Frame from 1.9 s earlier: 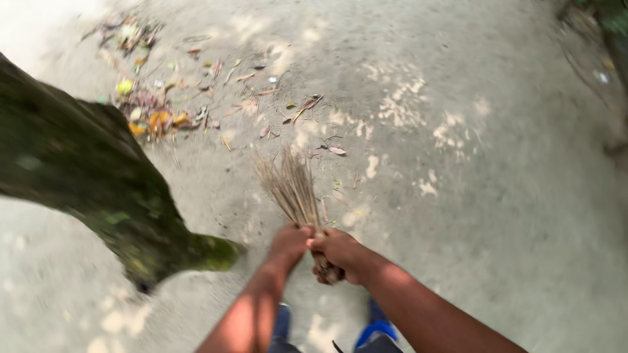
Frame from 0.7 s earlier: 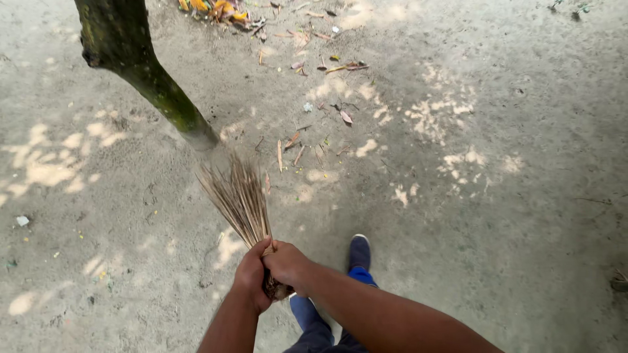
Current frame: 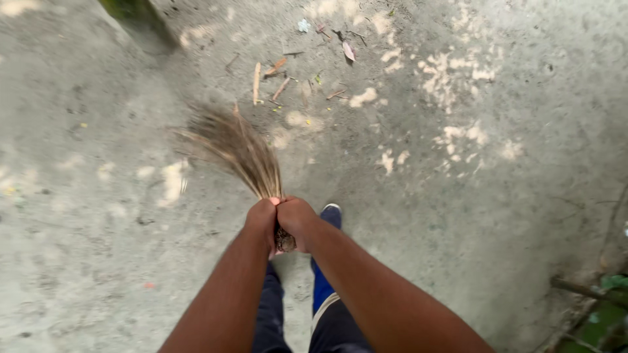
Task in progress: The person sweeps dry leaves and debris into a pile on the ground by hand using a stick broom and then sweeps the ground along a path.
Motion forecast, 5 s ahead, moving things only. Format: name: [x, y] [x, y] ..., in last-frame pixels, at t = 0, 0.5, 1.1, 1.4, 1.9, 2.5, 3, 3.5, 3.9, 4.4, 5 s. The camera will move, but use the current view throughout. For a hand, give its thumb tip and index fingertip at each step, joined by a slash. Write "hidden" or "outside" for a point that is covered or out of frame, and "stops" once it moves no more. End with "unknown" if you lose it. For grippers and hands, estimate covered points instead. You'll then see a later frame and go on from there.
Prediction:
stick broom: [253, 175] [280, 152] [349, 108] [333, 155] [306, 154] [213, 179] [314, 170] [378, 148] [404, 105] [344, 122] [363, 76]
left hand: [277, 201]/[287, 204] [316, 185]/[311, 181] [368, 148]/[364, 146] [366, 173]/[374, 173] [331, 205]/[321, 197] [255, 231]/[237, 225] [329, 214]/[330, 212] [398, 178]/[402, 192] [424, 155]/[411, 151] [347, 152]/[348, 163] [348, 114]/[347, 124]
right hand: [277, 208]/[269, 206] [319, 191]/[305, 187] [371, 151]/[360, 145] [366, 182]/[353, 187] [331, 210]/[319, 205] [251, 240]/[239, 236] [323, 227]/[315, 220] [405, 176]/[391, 190] [433, 157]/[417, 154] [339, 148]/[329, 150] [332, 103]/[326, 100]

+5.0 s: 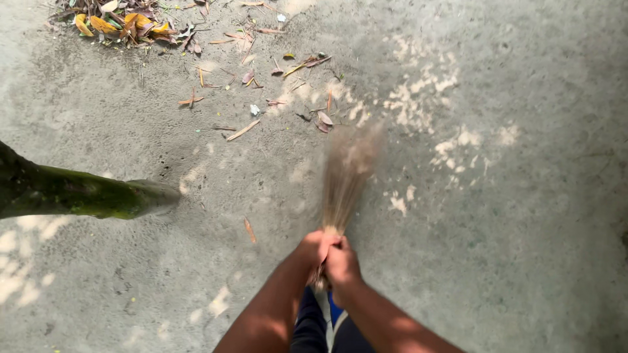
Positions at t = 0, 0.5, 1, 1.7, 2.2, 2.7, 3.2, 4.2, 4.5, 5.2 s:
stick broom: [341, 201] [291, 140] [364, 140] [356, 70] [287, 30] [334, 23] outside outside outside outside
left hand: [342, 238]/[345, 244] [310, 171]/[313, 175] [356, 168]/[362, 174] [349, 101]/[349, 109] [311, 69]/[310, 74] [328, 44]/[332, 58] [309, 0]/[304, 8] outside outside outside
right hand: [325, 242]/[319, 239] [308, 176]/[299, 176] [353, 167]/[343, 164] [345, 108]/[342, 111] [307, 59]/[303, 64] [320, 46]/[317, 48] outside/[308, 2] outside outside/[365, 0] outside

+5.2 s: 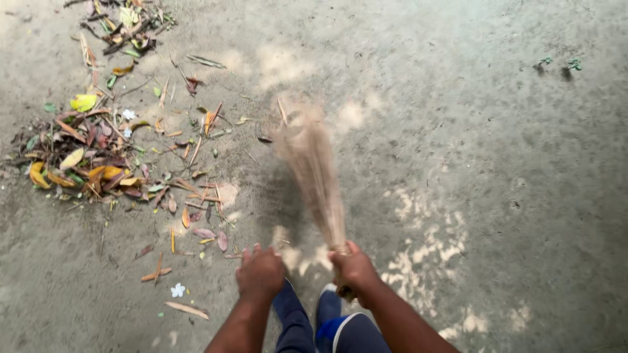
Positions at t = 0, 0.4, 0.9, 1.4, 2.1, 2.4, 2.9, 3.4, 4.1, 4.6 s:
stick broom: [320, 194] [338, 185] [302, 126] [280, 154] [277, 189] [278, 295] [295, 253] [314, 224] [323, 202] [300, 165]
left hand: [279, 258]/[271, 248] [289, 227]/[282, 220] [290, 178]/[283, 178] [280, 184]/[275, 186] [293, 217]/[310, 219] [330, 281]/[325, 276] [329, 241]/[327, 238] [350, 198]/[345, 208] [366, 169]/[358, 181] [357, 153]/[338, 169]
right hand: [331, 254]/[336, 245] [334, 219]/[339, 224] [328, 166]/[328, 167] [321, 185]/[323, 178] [321, 223]/[321, 224] [348, 285]/[338, 280] [343, 240]/[331, 240] [362, 195]/[352, 201] [371, 160]/[362, 165] [363, 154]/[347, 153]

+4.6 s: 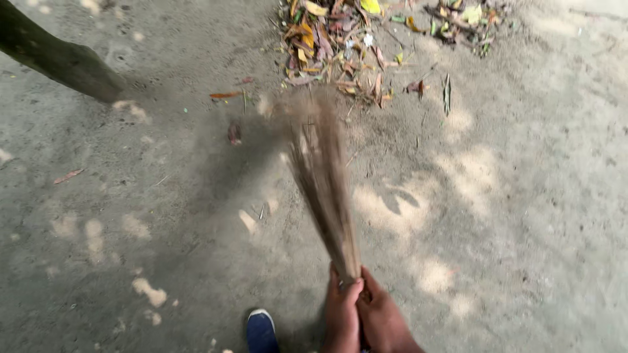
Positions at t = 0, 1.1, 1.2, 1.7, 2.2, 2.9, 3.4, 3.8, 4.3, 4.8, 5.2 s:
stick broom: [329, 206] [198, 230] [205, 224] [51, 252] [114, 193] [237, 163] [257, 143] [252, 89] [165, 79] [234, 71] [271, 76]
left hand: [359, 282]/[337, 258] [240, 269]/[244, 259] [234, 263]/[236, 248] [107, 276]/[114, 285] [121, 247]/[127, 237] [239, 211]/[237, 201] [272, 189]/[274, 184] [267, 153]/[258, 145] [188, 112]/[198, 123] [238, 132]/[237, 126] [277, 117]/[277, 121]
right hand: [354, 291]/[356, 268] [233, 279]/[245, 262] [226, 271]/[234, 259] [94, 285]/[109, 261] [128, 251]/[145, 238] [241, 219]/[256, 209] [268, 195]/[270, 191] [264, 160]/[276, 148] [185, 110]/[183, 114] [233, 137]/[250, 135] [272, 119]/[282, 122]

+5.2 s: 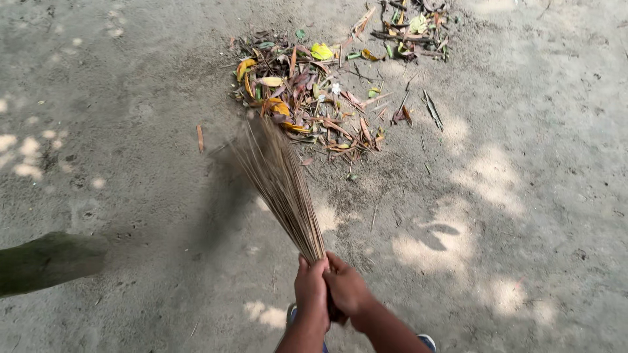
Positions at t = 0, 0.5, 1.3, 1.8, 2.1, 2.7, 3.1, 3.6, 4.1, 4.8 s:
stick broom: [292, 211] [358, 210] [330, 191] [349, 182] [372, 210] [278, 223] [295, 192] [215, 203] [268, 203] [286, 203]
left hand: [323, 259]/[316, 252] [384, 297]/[360, 272] [351, 239]/[322, 232] [379, 251]/[348, 235] [384, 295]/[367, 265] [291, 257]/[280, 246] [311, 253]/[281, 238] [255, 271]/[243, 254] [290, 252]/[289, 244] [328, 273]/[317, 249]
right hand: [323, 269]/[326, 254] [377, 306]/[379, 280] [348, 243]/[345, 232] [373, 264]/[375, 242] [372, 300]/[382, 275] [284, 266]/[278, 258] [306, 271]/[314, 245] [251, 291]/[256, 259] [287, 263]/[288, 249] [329, 293]/[335, 257]

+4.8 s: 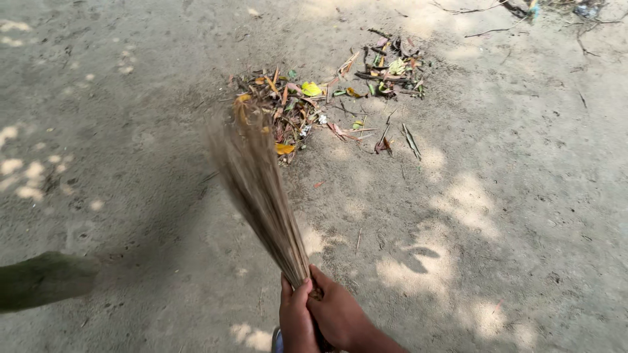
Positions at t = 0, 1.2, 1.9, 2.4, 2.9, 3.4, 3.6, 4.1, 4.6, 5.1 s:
stick broom: [270, 218] [280, 250] [398, 223] [497, 229] [416, 189] [439, 182] [418, 159] [498, 151] [457, 116] [516, 106]
left hand: [305, 280]/[297, 261] [323, 289]/[319, 282] [434, 268]/[413, 257] [503, 281]/[466, 264] [446, 242]/[415, 238] [456, 215]/[432, 214] [447, 194]/[423, 199] [506, 176]/[490, 176] [498, 155]/[469, 156] [527, 129]/[508, 134]
right hand: [302, 294]/[310, 265] [327, 300]/[319, 295] [441, 282]/[425, 262] [494, 286]/[491, 277] [450, 252]/[438, 236] [456, 218]/[444, 215] [454, 196]/[442, 189] [499, 187]/[498, 186] [511, 156]/[496, 153] [526, 136]/[519, 138]

